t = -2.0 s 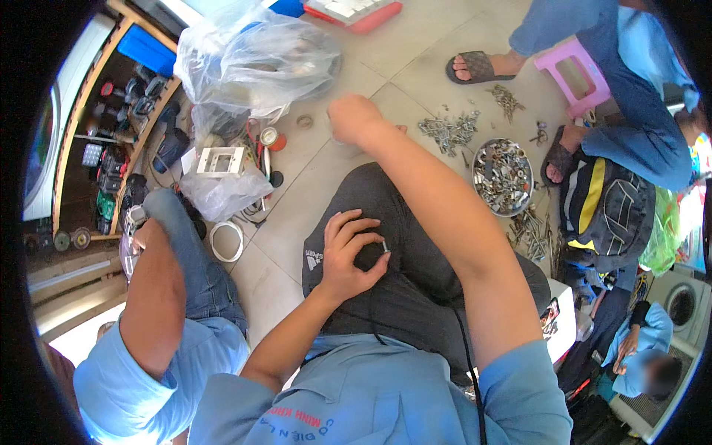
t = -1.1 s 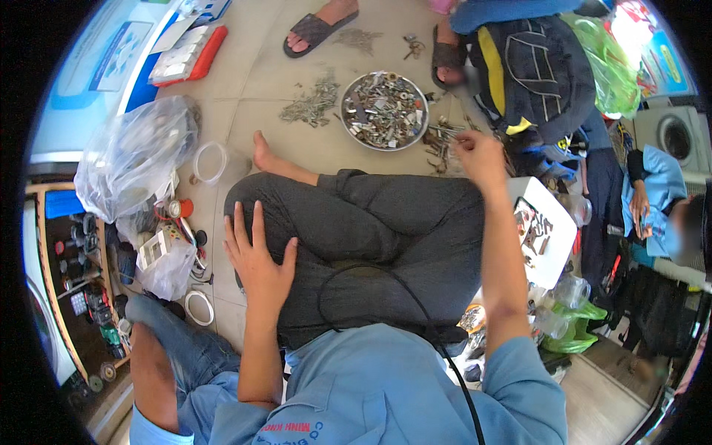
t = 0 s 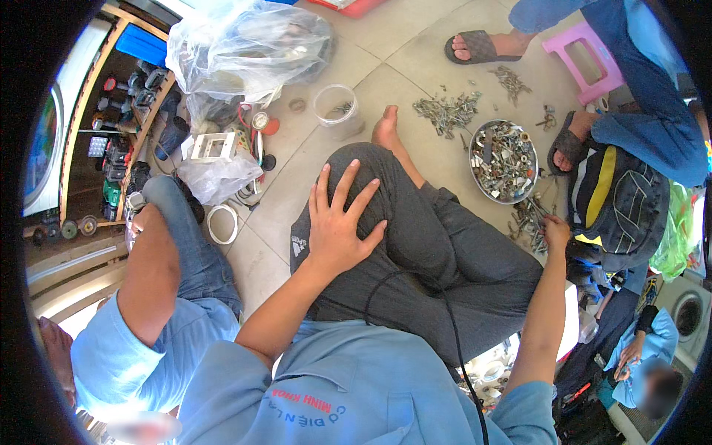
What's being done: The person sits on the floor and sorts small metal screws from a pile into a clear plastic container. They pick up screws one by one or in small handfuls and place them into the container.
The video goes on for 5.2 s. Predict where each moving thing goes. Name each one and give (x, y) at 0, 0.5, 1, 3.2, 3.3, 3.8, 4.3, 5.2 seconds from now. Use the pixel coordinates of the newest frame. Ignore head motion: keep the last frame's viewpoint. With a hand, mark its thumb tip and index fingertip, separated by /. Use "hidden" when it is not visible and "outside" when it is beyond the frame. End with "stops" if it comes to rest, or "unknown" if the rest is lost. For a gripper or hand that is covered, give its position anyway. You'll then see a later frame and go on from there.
silver screw with flat round head: hidden hidden hidden (480, 86) (496, 90) (476, 81) (386, 102) hidden
left hand: (378, 223)/(377, 183) (382, 195)/(378, 161) (379, 152)/(368, 146) (344, 148)/(316, 122) (344, 149)/(315, 123) (345, 148)/(318, 121) (345, 154)/(310, 124) (344, 150)/(310, 121)
right hand: (544, 218)/(544, 215) (544, 222)/(544, 218) (544, 226)/(545, 223) (478, 80)/(478, 79) (483, 78)/(482, 78) (473, 84)/(475, 83) (390, 104)/(398, 103) (481, 98)/(486, 96)

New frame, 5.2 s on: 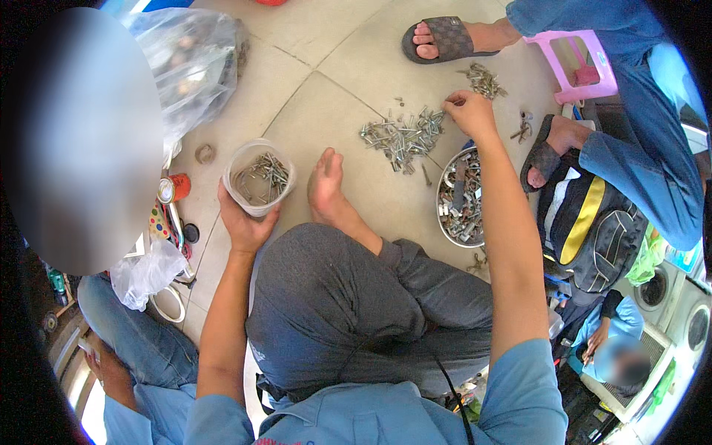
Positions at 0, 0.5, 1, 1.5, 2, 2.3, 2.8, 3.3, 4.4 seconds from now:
silver bolt with washer: (444, 108) (484, 166) (393, 358) (412, 398) (417, 402) (423, 402) (429, 399) (429, 404) (428, 409)
left hand: (277, 202)/(227, 172) (278, 195)/(233, 163) (376, 364)/(385, 338) (401, 400)/(402, 389) (407, 403)/(410, 399) (410, 406)/(417, 405) (413, 405)/(423, 402) (412, 405)/(424, 407) (410, 410)/(420, 412)
right hand: (446, 104)/(450, 99) (487, 181)/(484, 147) (391, 363)/(401, 356) (412, 406)/(421, 404) (421, 407)/(425, 399) (420, 411)/(416, 400) (427, 407)/(429, 391) (426, 410)/(432, 397) (425, 416)/(429, 403)

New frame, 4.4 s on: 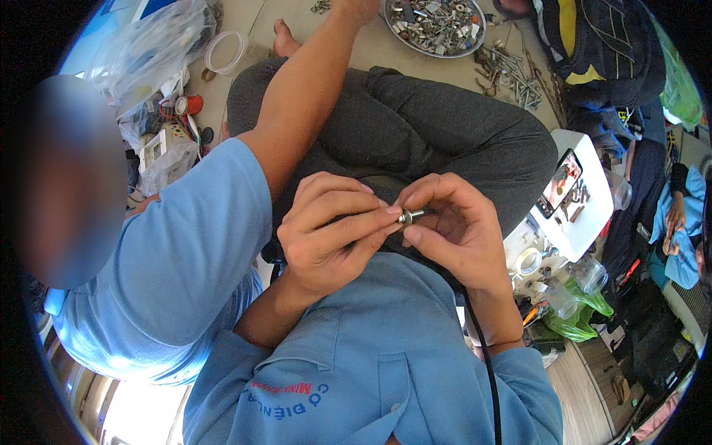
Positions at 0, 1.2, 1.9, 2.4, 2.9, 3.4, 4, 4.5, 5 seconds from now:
silver bolt with washer: (409, 216) (402, 220) (397, 232) (403, 234) (399, 236) (396, 233) (398, 230) (409, 220) (407, 221)
left hand: (387, 225)/(390, 213) (390, 222)/(381, 211) (385, 230)/(381, 231) (389, 235)/(386, 232) (386, 234)/(388, 234) (384, 230)/(386, 228) (383, 228)/(382, 232) (395, 234)/(393, 230) (393, 227)/(395, 218)
right hand: (406, 228)/(405, 200) (396, 230)/(398, 205) (401, 237)/(402, 219) (401, 242)/(404, 222) (397, 245)/(401, 224) (394, 238)/(397, 219) (394, 238)/(396, 217) (405, 228)/(408, 208) (405, 230)/(406, 209)

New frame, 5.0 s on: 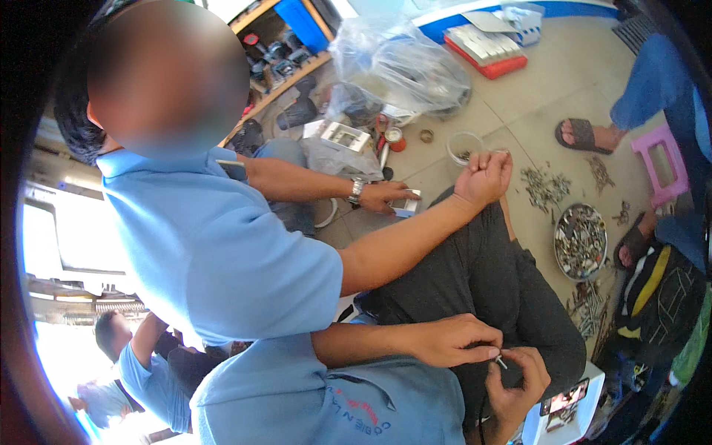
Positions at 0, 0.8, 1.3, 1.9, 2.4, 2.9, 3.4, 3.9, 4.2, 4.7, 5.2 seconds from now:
silver bolt with washer: (500, 360) (480, 365) (477, 360) (486, 362) (501, 376) (502, 369) (503, 367) (526, 353) (548, 341) (543, 340) (536, 352)
left hand: (494, 359)/(490, 354) (476, 356)/(470, 357) (477, 350)/(465, 355) (483, 352)/(470, 356) (499, 366)/(488, 371) (493, 376)/(504, 359) (490, 372)/(502, 357) (517, 360)/(529, 347) (534, 343)/(551, 326) (532, 346)/(548, 330) (528, 357)/(540, 342)
right hand: (493, 365)/(506, 354) (472, 369)/(489, 357) (473, 368)/(493, 359) (482, 370)/(499, 362) (496, 377)/(511, 369) (508, 370)/(521, 364) (509, 369)/(523, 365) (528, 359)/(538, 355) (550, 346)/(557, 343) (551, 342)/(549, 339) (539, 351)/(542, 353)

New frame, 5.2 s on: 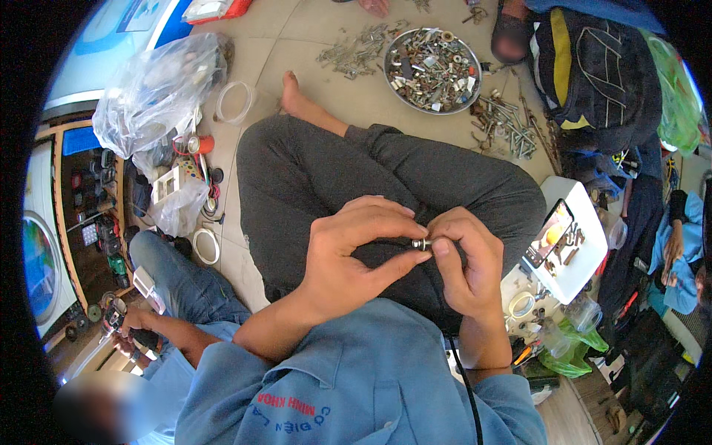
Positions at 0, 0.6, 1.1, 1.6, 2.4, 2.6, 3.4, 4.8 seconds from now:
clear plastic container: (237, 103) (237, 103) (237, 103) (251, 116) (260, 98) stops
silver bolt with washer: (423, 244) (427, 233) (541, 147) hidden hidden hidden hidden hidden
small handful of metal screws: hidden hidden hidden hidden (367, 31) (349, 40) hidden (368, 19)
left hand: (418, 256)/(415, 233) (423, 250)/(425, 218) (234, 138)/(221, 127) (267, 134)/(234, 114) (265, 115)/(235, 95) stops
right hand: (429, 240)/(436, 239) (438, 234)/(446, 235) (532, 142)/(537, 142) (399, 54)/(405, 50) (359, 23)/(354, 27) (342, 46)/(344, 42) (351, 30)/(355, 35) (365, 8)/(363, 14)

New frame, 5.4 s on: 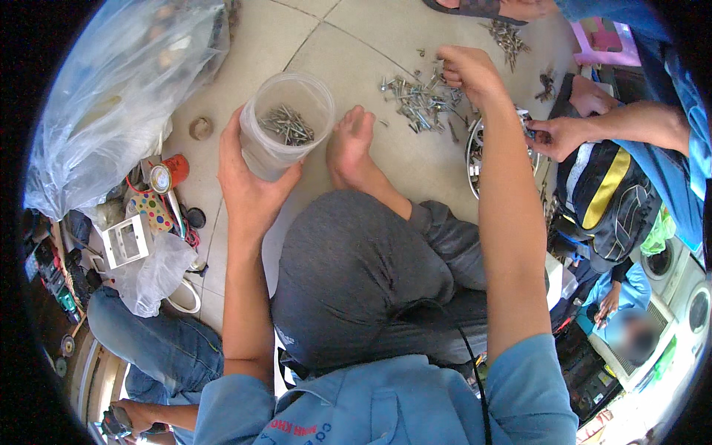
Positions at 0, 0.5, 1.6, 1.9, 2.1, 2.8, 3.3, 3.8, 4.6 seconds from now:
clear plastic container: (285, 123) (285, 123) (292, 126) (290, 123) (292, 123) (291, 125) (308, 124) (281, 131) (290, 126)
left hand: (297, 158)/(245, 108) (297, 157)/(246, 107) (298, 162)/(253, 107) (295, 160)/(251, 104) (296, 161)/(252, 105) (296, 163)/(248, 112) (309, 165)/(262, 112) (285, 162)/(246, 107) (290, 162)/(256, 101)
right hand: (438, 52)/(439, 61) (423, 38)/(439, 52) (417, 59)/(418, 48) (418, 69)/(420, 58) (430, 57)/(420, 45) (418, 87)/(419, 77) (417, 79)/(408, 62) (386, 64)/(386, 38) (351, 118)/(347, 104)

